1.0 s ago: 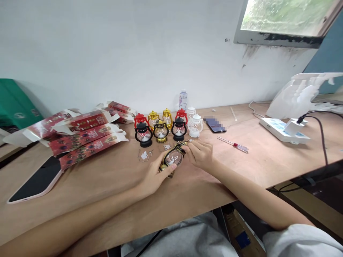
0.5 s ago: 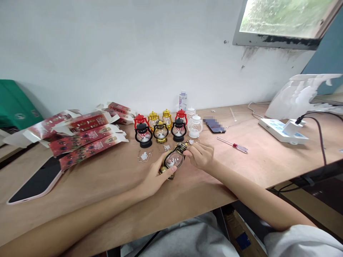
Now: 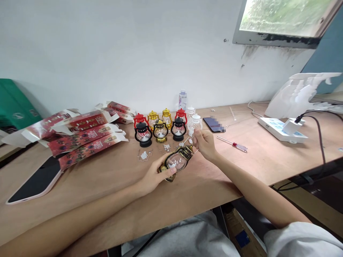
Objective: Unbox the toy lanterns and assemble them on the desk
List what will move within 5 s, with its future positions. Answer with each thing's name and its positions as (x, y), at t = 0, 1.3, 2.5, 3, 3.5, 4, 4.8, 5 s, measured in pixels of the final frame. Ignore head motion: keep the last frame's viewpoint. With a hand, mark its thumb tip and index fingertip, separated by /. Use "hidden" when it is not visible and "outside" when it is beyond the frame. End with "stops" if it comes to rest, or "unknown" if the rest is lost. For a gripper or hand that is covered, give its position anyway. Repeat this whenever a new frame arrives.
bronze toy lantern: (176, 161) (178, 163) (174, 157) (171, 154) (172, 155) (176, 159) (162, 152) (162, 155)
left hand: (178, 169)/(179, 154) (178, 170)/(179, 159) (167, 155)/(167, 159) (166, 153)/(164, 156) (166, 152)/(164, 158) (171, 157)/(168, 158) (167, 159)/(160, 142) (165, 160)/(165, 146)
right hand: (195, 128)/(195, 144) (178, 139)/(189, 150) (183, 138)/(181, 145) (188, 132)/(184, 139) (223, 122)/(220, 124) (200, 123)/(199, 123) (174, 148)/(173, 143) (165, 159)/(165, 160)

